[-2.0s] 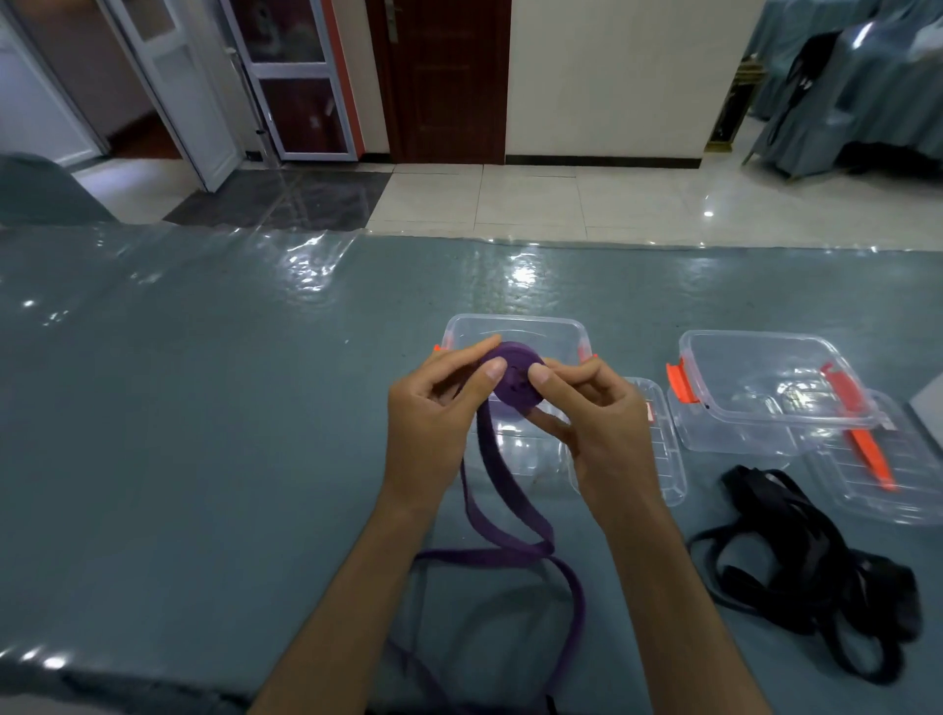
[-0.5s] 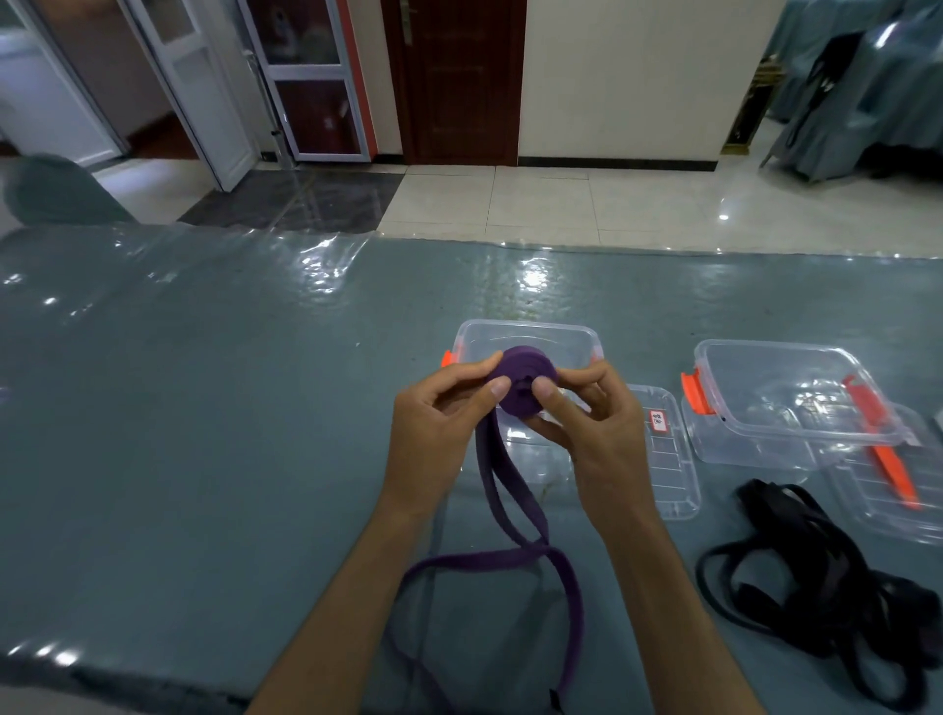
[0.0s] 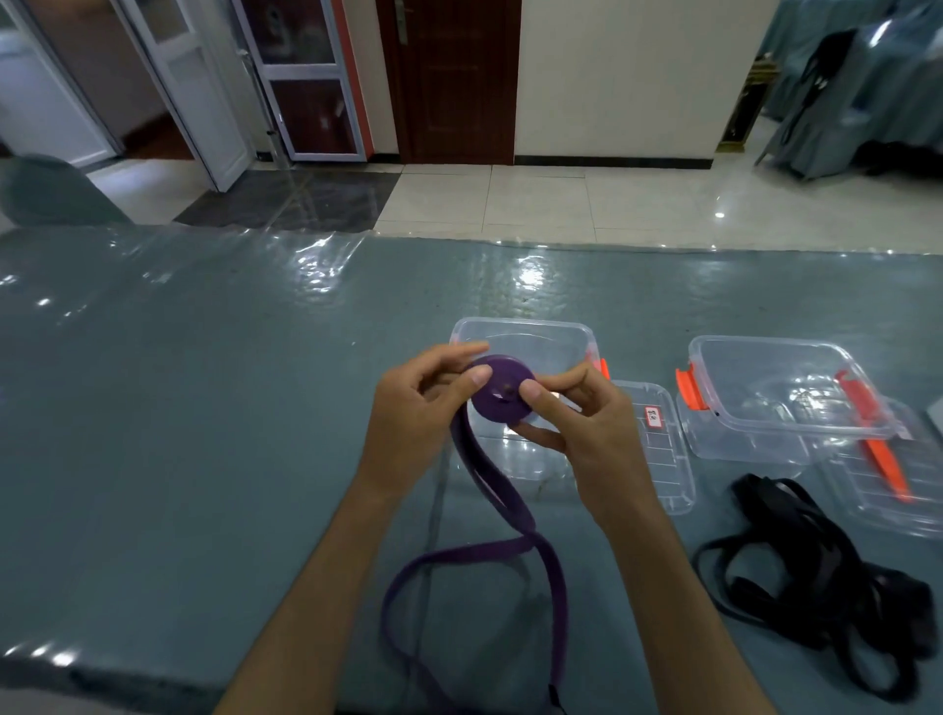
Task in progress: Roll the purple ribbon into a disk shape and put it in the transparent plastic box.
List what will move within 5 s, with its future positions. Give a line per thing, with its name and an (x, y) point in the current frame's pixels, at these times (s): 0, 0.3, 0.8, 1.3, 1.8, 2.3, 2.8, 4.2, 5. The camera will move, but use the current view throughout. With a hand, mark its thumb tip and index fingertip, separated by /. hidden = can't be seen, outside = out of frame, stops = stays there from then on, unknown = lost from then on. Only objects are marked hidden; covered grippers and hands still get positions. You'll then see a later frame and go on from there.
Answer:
purple ribbon: (501, 391) (510, 382) (510, 394) (515, 399) (522, 402) (513, 393) (514, 392) (494, 304) (382, 211)
left hand: (482, 370)/(485, 347) (486, 379)/(486, 351) (499, 366)/(493, 344) (509, 392)/(494, 355) (504, 388)/(502, 365) (483, 392)/(485, 362) (490, 380)/(489, 349) (461, 290)/(460, 257) (355, 214)/(335, 158)
right hand: (528, 387)/(535, 394) (535, 382)/(539, 374) (534, 390)/(548, 401) (539, 383)/(524, 379) (547, 392)/(557, 358) (542, 396)/(548, 362) (527, 386)/(550, 384) (497, 312)/(531, 274) (389, 208)/(441, 205)

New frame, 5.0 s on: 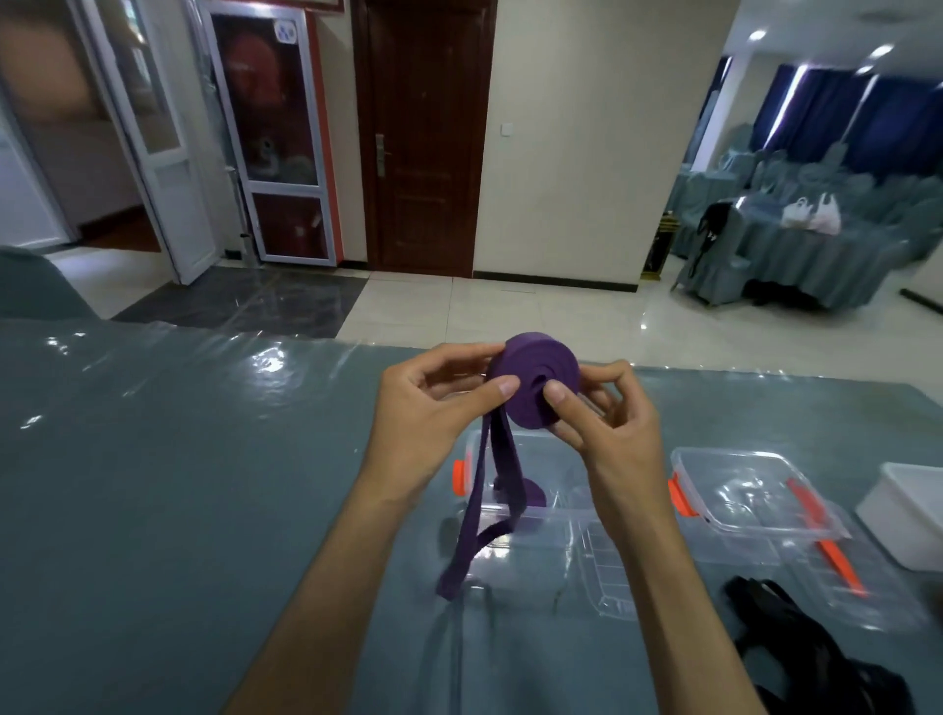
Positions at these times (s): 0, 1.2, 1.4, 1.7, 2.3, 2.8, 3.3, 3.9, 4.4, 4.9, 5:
purple ribbon: (533, 382) (673, 453) (694, 478) (719, 501) (691, 456) (618, 445) (580, 446) (578, 451) (587, 449) (581, 434) (575, 431)
left hand: (511, 382)/(500, 343) (650, 452)/(616, 412) (658, 476)/(647, 464) (707, 516)/(679, 471) (673, 455)/(638, 434) (602, 424)/(576, 402) (557, 435)/(548, 404) (562, 441)/(546, 414) (571, 439)/(550, 402) (498, 547)/(492, 521) (484, 598)/(483, 551)
right hand: (547, 383)/(571, 378) (695, 467)/(684, 428) (716, 491)/(721, 450) (729, 513)/(743, 477) (730, 442)/(713, 410) (642, 451)/(649, 447) (600, 455)/(606, 437) (598, 427)/(610, 437) (602, 430)/(590, 416) (621, 420)/(610, 408) (617, 419)/(608, 405)

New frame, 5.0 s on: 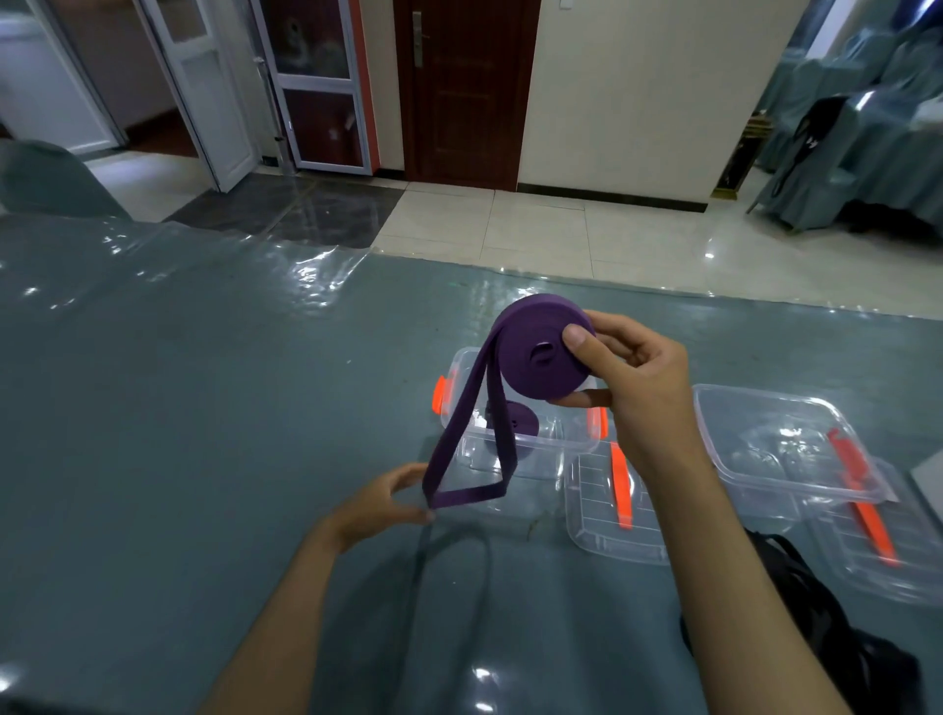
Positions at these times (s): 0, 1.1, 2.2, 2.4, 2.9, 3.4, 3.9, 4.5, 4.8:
purple ribbon: (542, 349) (546, 365) (536, 385) (529, 378) (521, 368) (523, 375) (508, 373) stops
left hand: (433, 520)/(441, 473) (399, 531)/(402, 533) (507, 380)/(510, 339) (496, 364)/(488, 326) (485, 369)/(467, 331) (481, 380)/(468, 340) (472, 382)/(459, 340) (486, 366)/(480, 334) (481, 363)/(464, 324)
right hand: (572, 333)/(570, 315) (570, 358)/(572, 329) (564, 376)/(565, 347) (555, 368)/(556, 350) (547, 370)/(557, 364) (550, 382)/(551, 371) (529, 394)/(529, 380) (542, 369)/(541, 331) (539, 364)/(554, 319)

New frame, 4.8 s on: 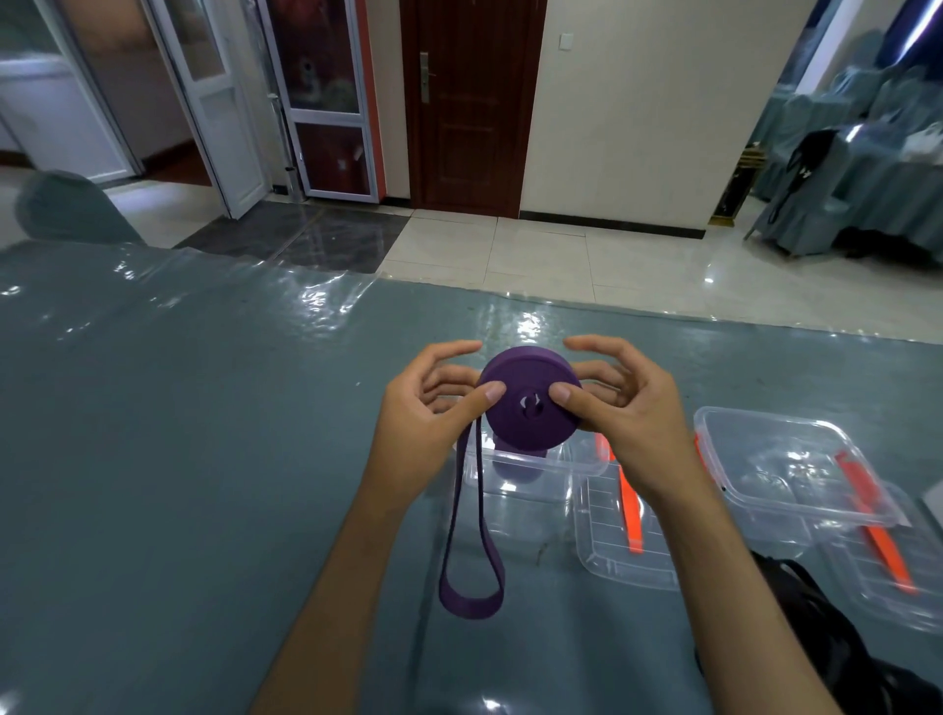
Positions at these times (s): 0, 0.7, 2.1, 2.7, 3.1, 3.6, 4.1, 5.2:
purple ribbon: (529, 400) (515, 411) (525, 386) (532, 380) (523, 393) (531, 425) (533, 429) (529, 390)
left hand: (500, 384)/(482, 347) (490, 418)/(473, 372) (480, 390)/(477, 369) (494, 390)/(481, 352) (492, 396)/(485, 358) (501, 420)/(490, 387) (505, 420)/(498, 388) (489, 397)/(478, 365)
right hand: (556, 384)/(569, 342) (549, 406)/(546, 364) (554, 398)/(553, 377) (551, 402)/(541, 385) (552, 384)/(547, 345) (545, 424)/(545, 401) (552, 429)/(549, 405) (546, 405)/(546, 390)

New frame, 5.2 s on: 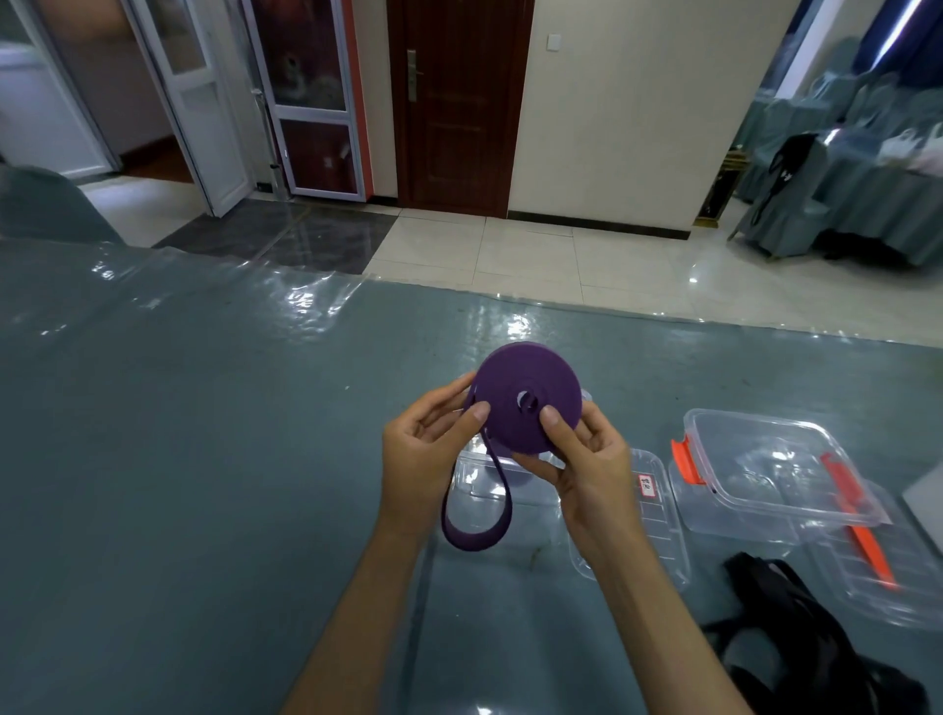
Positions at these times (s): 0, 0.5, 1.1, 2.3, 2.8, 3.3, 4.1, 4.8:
purple ribbon: (526, 398) (516, 424) (515, 418) (539, 429) (541, 415) (529, 409) (514, 442) (518, 443)
left hand: (486, 406)/(473, 373) (477, 410)/(464, 396) (477, 405)/(462, 391) (486, 434)/(474, 426) (519, 431)/(497, 419) (512, 406)/(498, 396) (503, 437)/(491, 425) (511, 427)/(505, 420)
right hand: (543, 414)/(542, 398) (559, 389)/(542, 360) (545, 410)/(554, 371) (556, 431)/(576, 408) (558, 419)/(582, 410) (542, 414)/(562, 399) (517, 450)/(528, 454) (573, 424)/(570, 408)

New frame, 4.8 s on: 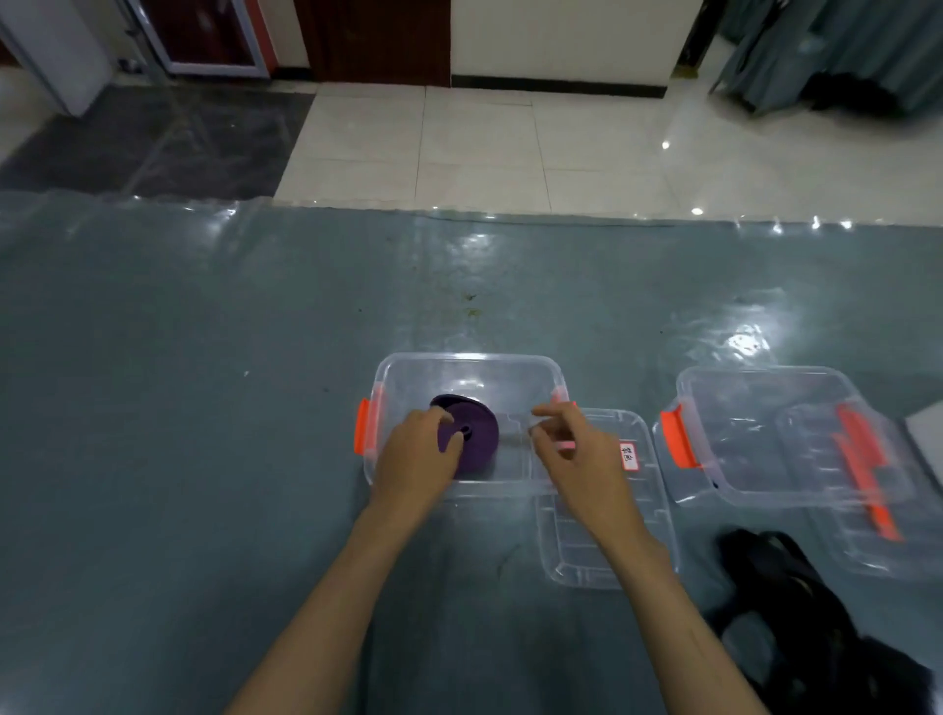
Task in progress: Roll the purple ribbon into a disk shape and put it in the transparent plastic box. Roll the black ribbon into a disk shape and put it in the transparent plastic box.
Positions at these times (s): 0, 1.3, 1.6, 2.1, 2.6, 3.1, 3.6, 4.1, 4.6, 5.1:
black ribbon: (803, 627) (803, 627) (803, 627) (805, 651) (797, 630) (780, 638) (851, 642) outside (922, 661) (924, 652)
left hand: (455, 434)/(447, 421) (507, 591)/(498, 519) (697, 664)/(680, 597) (759, 707)/(738, 694) (772, 713)/(756, 648) outside/(832, 676) (765, 688)/(765, 682) outside outside outside
right hand: (536, 433)/(530, 414) (843, 694)/(831, 685) outside/(895, 708) outside (877, 694)/(873, 690) (803, 637)/(784, 607) outside outside outside outside

